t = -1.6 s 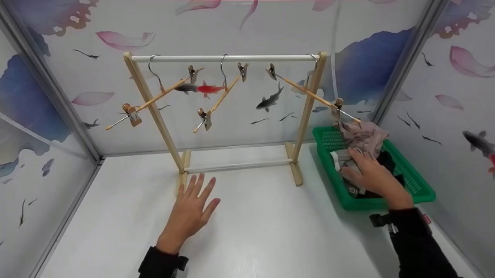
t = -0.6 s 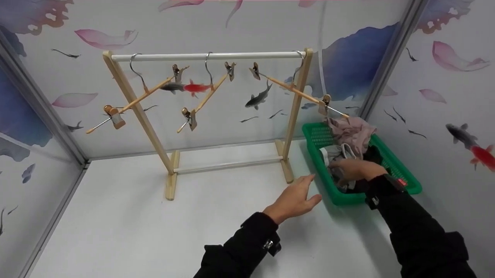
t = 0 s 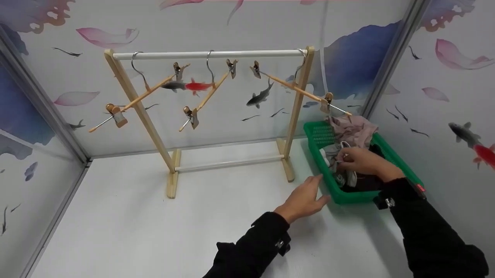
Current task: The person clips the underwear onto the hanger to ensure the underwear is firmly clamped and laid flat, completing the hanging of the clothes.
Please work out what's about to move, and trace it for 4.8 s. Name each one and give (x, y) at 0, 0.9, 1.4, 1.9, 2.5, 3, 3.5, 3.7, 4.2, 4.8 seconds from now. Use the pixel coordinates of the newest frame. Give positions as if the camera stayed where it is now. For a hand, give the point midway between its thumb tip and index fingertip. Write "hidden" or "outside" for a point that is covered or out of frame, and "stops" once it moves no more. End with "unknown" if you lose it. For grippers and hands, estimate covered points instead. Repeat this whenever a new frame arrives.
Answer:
gray boxer briefs: (339, 164) (319, 160) (294, 182) (268, 210) (272, 211) (267, 208) (262, 204) (260, 199) (253, 201) (245, 220)
left hand: (328, 185) (320, 157) (294, 160) (270, 188) (268, 203) (247, 202) (227, 197) (217, 192) (197, 187) (195, 197)
right hand: (341, 165) (315, 140) (308, 145) (281, 178) (283, 182) (295, 175) (301, 171) (304, 169) (308, 170) (292, 186)

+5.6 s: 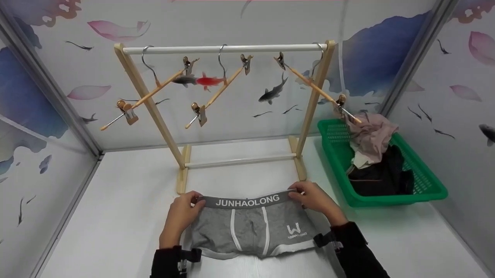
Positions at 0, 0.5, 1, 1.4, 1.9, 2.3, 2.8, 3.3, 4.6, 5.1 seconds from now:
gray boxer briefs: (250, 225) (249, 226) (246, 226) (249, 224) (247, 222) (246, 220) (248, 222) (248, 223) (226, 228) (226, 228)
left hand: (208, 201) (207, 199) (230, 205) (244, 237) (236, 233) (229, 227) (225, 230) (225, 233) (197, 198) (122, 144)
right hand: (291, 194) (294, 191) (285, 209) (286, 229) (285, 231) (283, 223) (286, 227) (285, 230) (261, 192) (201, 146)

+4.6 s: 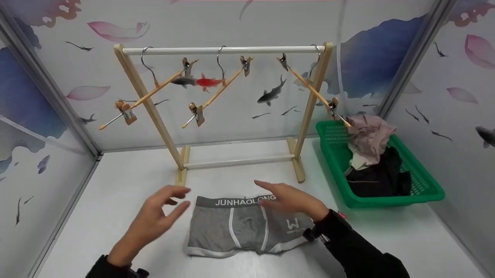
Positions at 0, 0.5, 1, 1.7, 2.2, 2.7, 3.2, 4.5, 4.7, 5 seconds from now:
wooden clip hanger: (156, 89) (156, 89) (158, 90) (156, 84) (156, 87) (164, 113) (186, 139) (254, 187) (254, 189) (250, 189)
left hand: (195, 198) (121, 144) (112, 126) (128, 127) (141, 147) (179, 173) (213, 190) (222, 171) (224, 180) (222, 180)
right hand: (259, 193) (200, 147) (170, 105) (154, 95) (155, 105) (170, 130) (196, 155) (273, 185) (273, 188) (276, 184)

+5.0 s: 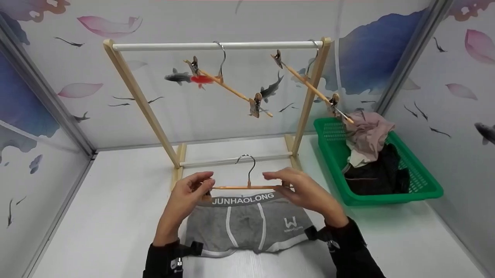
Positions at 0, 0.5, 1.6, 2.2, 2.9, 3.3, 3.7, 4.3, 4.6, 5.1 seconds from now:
wooden clip hanger: (247, 188) (239, 176) (245, 185) (246, 187) stops
left hand: (218, 179) (211, 173) (212, 188) (216, 189) (218, 189) (219, 189) (219, 191) (223, 192) (206, 197) (203, 201)
right hand: (273, 183) (287, 170) (285, 181) (287, 183) (289, 183) (288, 182) (283, 183) (278, 185) (256, 188) (226, 188)

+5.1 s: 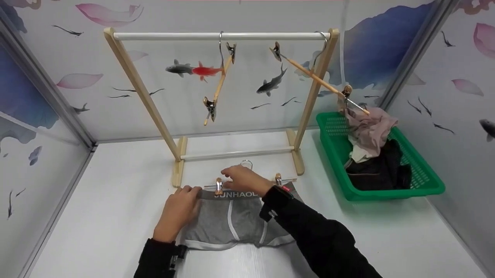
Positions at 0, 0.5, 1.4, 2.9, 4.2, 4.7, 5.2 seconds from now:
wooden clip hanger: (249, 183) (253, 183) (251, 184) (246, 182) (243, 180) (241, 183) (235, 186)
right hand: (227, 182) (223, 192) (218, 187) (216, 179) (215, 179) (212, 183) (220, 178)

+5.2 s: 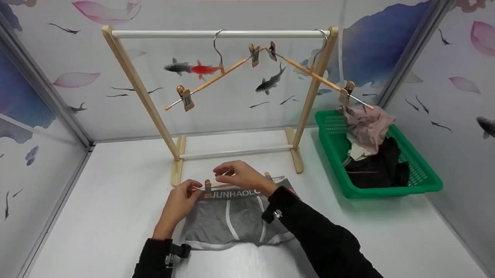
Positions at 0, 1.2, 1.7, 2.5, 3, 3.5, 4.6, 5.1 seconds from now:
gray boxer briefs: (242, 219) (248, 216) (251, 215) stops
left hand: (206, 189) (267, 176) (276, 175) (271, 182) (273, 181) (271, 182) (272, 175) (272, 172)
right hand: (220, 176) (291, 178) (288, 185) (287, 187) (287, 187) (287, 185) (286, 187) (282, 183)

